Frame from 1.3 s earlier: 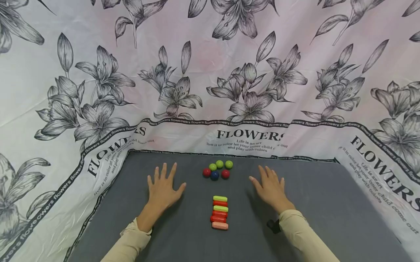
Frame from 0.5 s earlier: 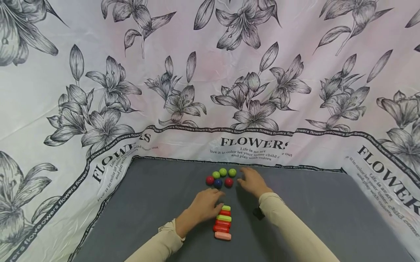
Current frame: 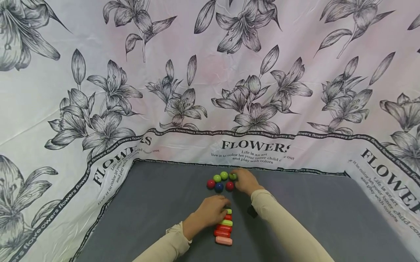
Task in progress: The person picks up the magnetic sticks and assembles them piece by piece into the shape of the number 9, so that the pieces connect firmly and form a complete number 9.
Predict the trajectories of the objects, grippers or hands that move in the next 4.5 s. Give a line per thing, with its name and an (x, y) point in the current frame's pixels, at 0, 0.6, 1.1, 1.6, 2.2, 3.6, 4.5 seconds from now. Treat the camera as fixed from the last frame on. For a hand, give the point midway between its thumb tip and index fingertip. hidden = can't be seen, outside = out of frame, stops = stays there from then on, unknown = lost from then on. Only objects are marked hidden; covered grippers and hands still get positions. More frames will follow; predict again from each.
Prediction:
green magnetic ball: (233, 176) (237, 180) (247, 194) (241, 203) (237, 205) stops
left hand: (231, 207) (228, 208) (222, 207) (221, 207) (225, 205) (226, 205) (224, 194)
right hand: (237, 178) (240, 181) (247, 193) (241, 203) (236, 205) (232, 206) (233, 207)

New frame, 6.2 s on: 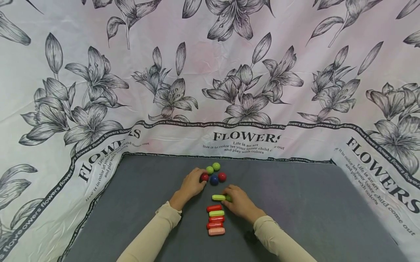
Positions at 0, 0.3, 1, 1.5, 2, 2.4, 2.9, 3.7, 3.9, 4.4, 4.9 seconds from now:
red magnetic ball: (204, 177) (203, 179) (206, 189) (208, 192) stops
left hand: (210, 177) (210, 179) (213, 189) (215, 192) (213, 193) (213, 193) (211, 188) (218, 203) stops

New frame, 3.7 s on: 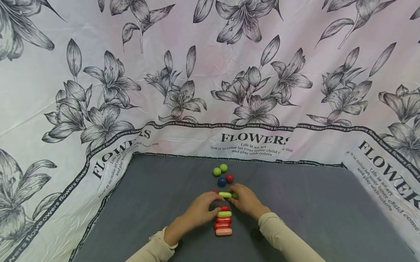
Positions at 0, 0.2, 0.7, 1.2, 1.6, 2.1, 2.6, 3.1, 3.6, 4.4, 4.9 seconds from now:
red magnetic stick: (223, 208) (222, 208) (222, 208) (222, 208) (222, 208) (223, 208) (223, 207) (218, 204) (212, 200) stops
left hand: (225, 204) (227, 206) (226, 206) (225, 206) (226, 206) (229, 205) (229, 205) (224, 201) (217, 197) (215, 194) (213, 192)

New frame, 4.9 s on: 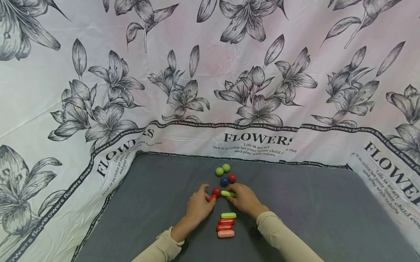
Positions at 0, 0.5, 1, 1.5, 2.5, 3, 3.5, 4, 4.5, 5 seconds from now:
red magnetic ball: (232, 178) (232, 178) (232, 178) (232, 178) (231, 178) (232, 178) (233, 177) (235, 178) (235, 180) (231, 188)
right hand: (230, 195) (230, 195) (230, 195) (231, 194) (236, 172) (233, 174) (232, 174) (234, 177) (235, 179) (231, 187)

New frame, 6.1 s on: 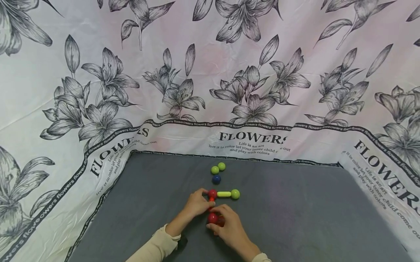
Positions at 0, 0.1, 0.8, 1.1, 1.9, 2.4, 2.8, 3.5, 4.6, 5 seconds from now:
red magnetic ball: (213, 218) (213, 218) (212, 218) (211, 217) (206, 216) (206, 216) (205, 214) stops
left hand: (215, 197) (215, 198) (215, 199) (215, 199) (211, 196) (210, 203) (210, 204) (216, 212) stops
right hand: (212, 218) (212, 218) (210, 217) (210, 217) (222, 210) (223, 209) (224, 209) (222, 208) (217, 214) (217, 214)

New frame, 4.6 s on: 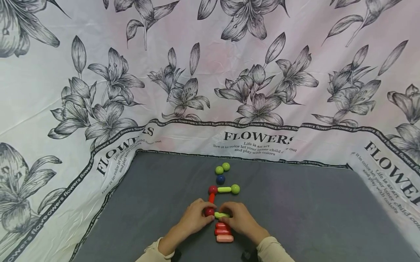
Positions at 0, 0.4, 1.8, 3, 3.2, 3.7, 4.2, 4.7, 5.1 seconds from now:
left hand: (218, 212) (219, 213) (220, 215) (220, 215) (220, 215) (220, 215) (219, 204) (227, 185) (232, 188)
right hand: (221, 214) (221, 215) (234, 168) (233, 186) (233, 204) (228, 224) (228, 224) (227, 226) (227, 228)

